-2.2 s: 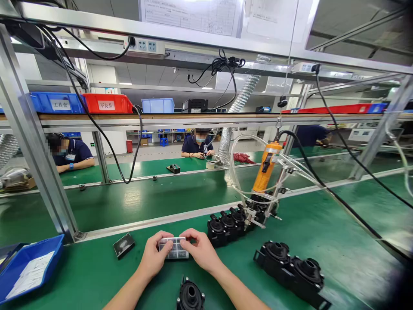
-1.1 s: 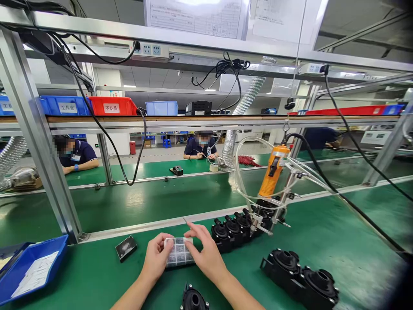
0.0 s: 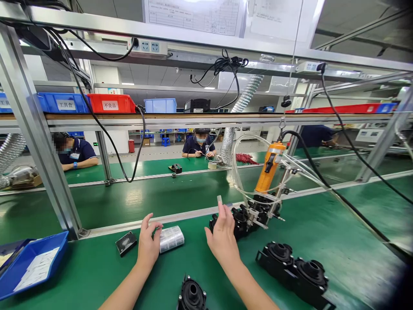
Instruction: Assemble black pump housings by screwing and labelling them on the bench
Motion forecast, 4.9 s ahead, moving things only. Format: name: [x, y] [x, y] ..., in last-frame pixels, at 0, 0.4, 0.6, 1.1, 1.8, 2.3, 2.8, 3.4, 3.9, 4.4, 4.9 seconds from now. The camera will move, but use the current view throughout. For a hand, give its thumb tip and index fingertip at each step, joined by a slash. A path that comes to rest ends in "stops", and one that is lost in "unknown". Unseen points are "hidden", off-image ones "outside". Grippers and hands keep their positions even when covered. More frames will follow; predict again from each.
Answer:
silver label sheet: [170, 239] [146, 232] stops
black pump housing: [216, 226] [197, 238] [189, 249] [175, 242] [175, 238] [174, 239] [174, 239] [194, 262] outside stops
black pump housing: [237, 224] [237, 224] [237, 224] [237, 224] [237, 224] [237, 224] [237, 224] [237, 224] [237, 224] [211, 235] [176, 243]
left hand: [158, 226]/[162, 228] [164, 244]/[178, 219] [178, 264]/[175, 223] [182, 249]/[169, 216] [173, 233]/[165, 215] [173, 233]/[165, 215] [173, 233]/[166, 216] [175, 238]/[175, 221] [177, 239]/[182, 226] [194, 266]/[186, 230] [181, 248]/[170, 216]
right hand: [211, 223]/[219, 202] [195, 238]/[203, 206] [196, 259]/[194, 212] [194, 228]/[201, 206] [180, 238]/[185, 225] [179, 238]/[185, 225] [180, 240]/[186, 222] [209, 289]/[190, 224] [214, 228]/[214, 202] [201, 232]/[207, 202] [193, 224]/[194, 232]

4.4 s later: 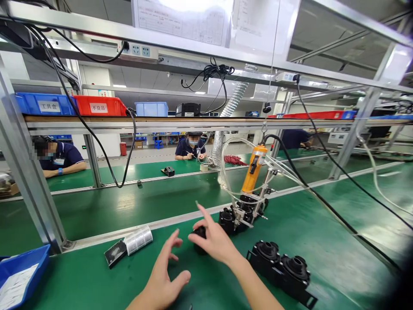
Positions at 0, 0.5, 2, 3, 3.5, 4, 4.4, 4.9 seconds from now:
black pump housing: [201, 239] [167, 250] [166, 246] outside stops
black pump housing: [228, 220] [228, 220] [228, 220] [228, 220] [228, 220] [226, 218] [188, 241] [170, 252]
left hand: [186, 271]/[177, 234] [172, 254]/[162, 221] [167, 242]/[160, 223] [172, 246]/[180, 247] [177, 263]/[177, 237] unknown
right hand: [193, 235]/[198, 205] [184, 228]/[185, 236] [175, 255]/[176, 230] [190, 242]/[189, 243] [193, 230]/[195, 233] [216, 220]/[225, 202] [201, 243]/[192, 212] [183, 244]/[183, 239]

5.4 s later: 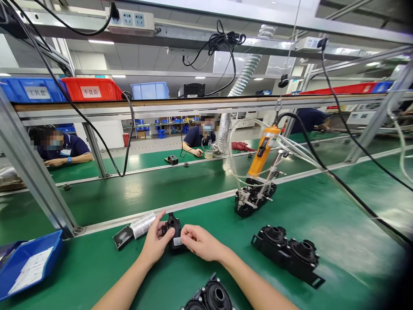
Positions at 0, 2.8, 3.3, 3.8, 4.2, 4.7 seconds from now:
black pump housing: [216, 295] [250, 296] [246, 286] [247, 285] [247, 295] [249, 280]
black pump housing: [174, 234] [235, 259] [236, 242] [235, 245] [233, 246] [214, 245]
right hand: [179, 239]/[185, 243] [219, 292]/[227, 266] [217, 291]/[233, 268] [240, 304]/[242, 281] [221, 306]/[229, 264] outside/[250, 243]

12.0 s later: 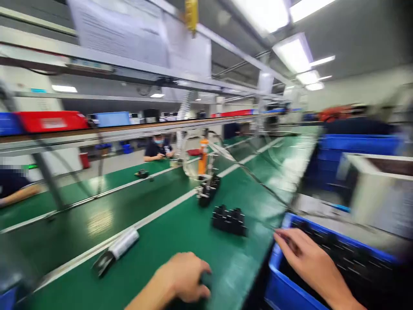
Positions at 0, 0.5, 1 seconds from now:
silver label sheet: [124, 244] [128, 236] [148, 239]
left hand: [204, 292]/[206, 270] [126, 238]/[125, 229] [152, 246]/[144, 230]

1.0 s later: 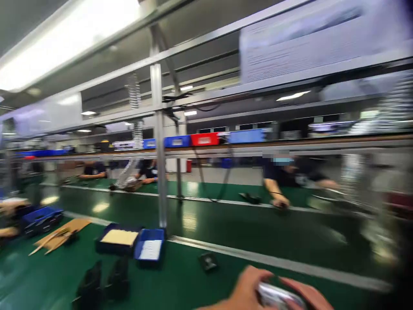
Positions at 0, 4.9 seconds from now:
silver label sheet: [281, 297] [242, 268]
left hand: outside/[273, 279] outside/[309, 286]

